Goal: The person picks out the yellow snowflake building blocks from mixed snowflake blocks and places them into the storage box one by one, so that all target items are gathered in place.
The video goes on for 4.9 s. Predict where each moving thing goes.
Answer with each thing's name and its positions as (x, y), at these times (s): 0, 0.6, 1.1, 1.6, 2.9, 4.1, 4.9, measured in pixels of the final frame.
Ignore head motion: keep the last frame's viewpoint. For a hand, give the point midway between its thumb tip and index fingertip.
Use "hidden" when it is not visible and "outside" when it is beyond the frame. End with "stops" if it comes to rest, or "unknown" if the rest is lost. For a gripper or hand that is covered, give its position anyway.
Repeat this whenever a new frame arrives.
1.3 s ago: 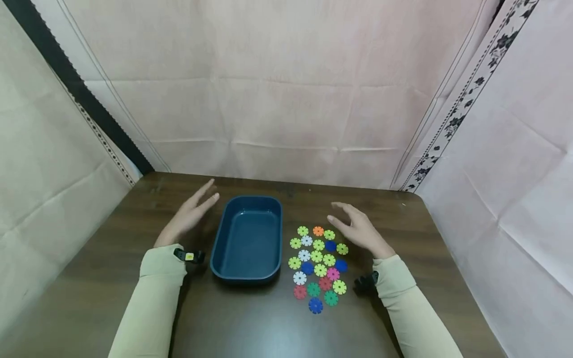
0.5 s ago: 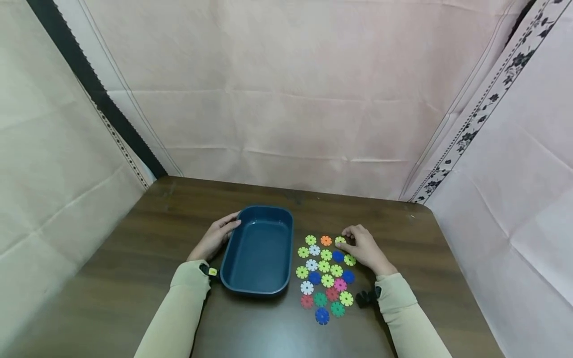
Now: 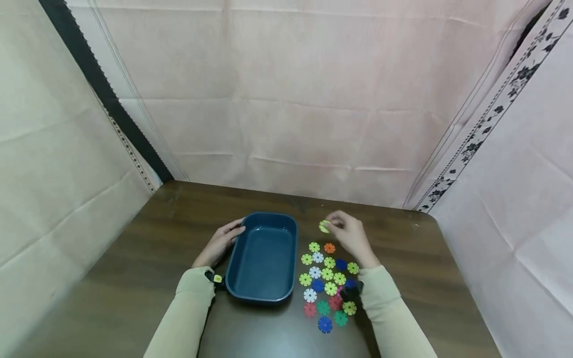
yellow snowflake block: (324, 227) (257, 235) stops
yellow snowflake block: (353, 267) (353, 267) (353, 267) (353, 267) (357, 260) (333, 226) (267, 229)
right hand: (322, 225) (255, 231) (265, 224) (344, 246) (354, 262) (333, 224) (267, 224)

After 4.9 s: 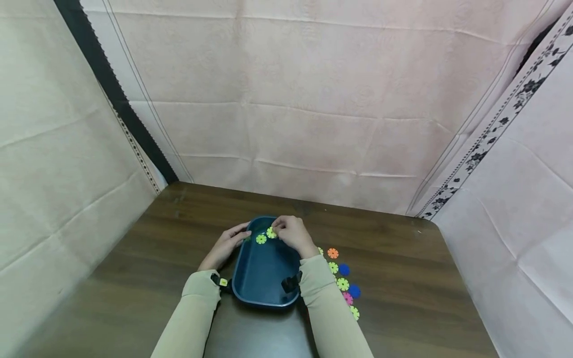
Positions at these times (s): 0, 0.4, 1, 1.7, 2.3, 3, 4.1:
right hand: (271, 228) (273, 233) (269, 223) (292, 220) (325, 238) (322, 251) (317, 251)

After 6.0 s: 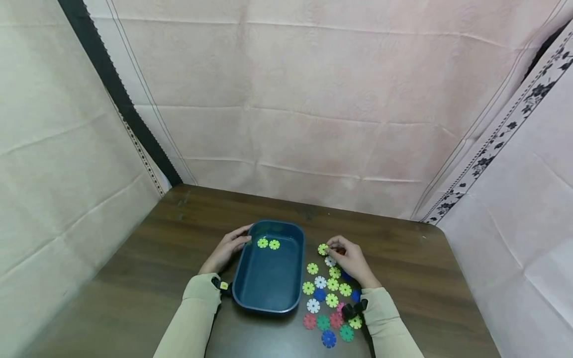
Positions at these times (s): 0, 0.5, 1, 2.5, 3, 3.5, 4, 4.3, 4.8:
yellow snowflake block: (323, 250) (314, 239) (286, 244) stops
right hand: (324, 249) (315, 238) (282, 241) (285, 247) (303, 253) (311, 263) (312, 265) stops

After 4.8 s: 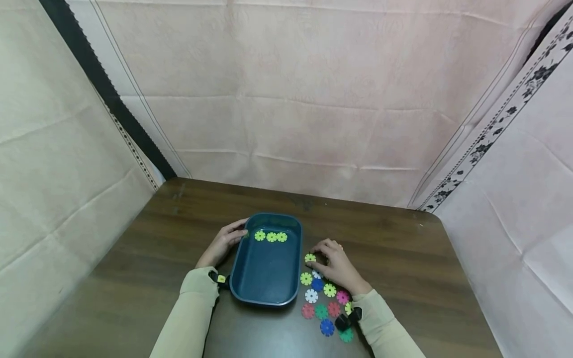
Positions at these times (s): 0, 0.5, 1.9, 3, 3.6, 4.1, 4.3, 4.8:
yellow snowflake block: (310, 259) (311, 257) (313, 253) (290, 219) (256, 242) (255, 250) stops
right hand: (307, 260) (308, 259) (311, 253) (288, 217) (253, 238) (254, 239) (254, 235) (263, 227)

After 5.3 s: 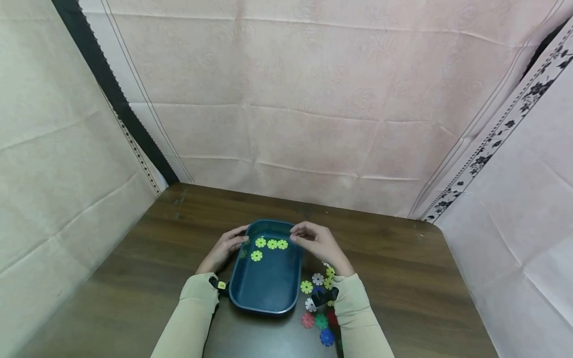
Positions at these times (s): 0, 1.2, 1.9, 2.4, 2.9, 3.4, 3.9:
right hand: (290, 235) (339, 261) (333, 269) stops

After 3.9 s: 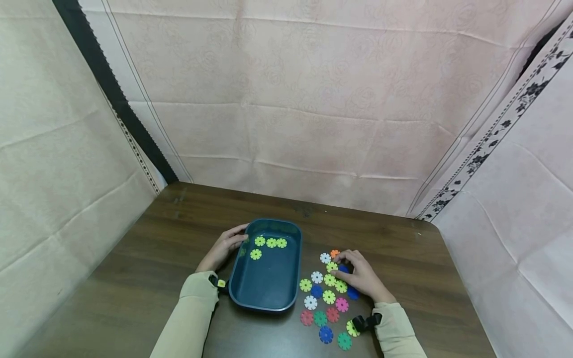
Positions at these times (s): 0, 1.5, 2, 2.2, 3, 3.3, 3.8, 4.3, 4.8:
yellow snowflake block: (331, 267) (321, 254) (270, 254) stops
right hand: (331, 268) (320, 252) (268, 249) (265, 248) (264, 248) (270, 242) (294, 243) (310, 257) (302, 277)

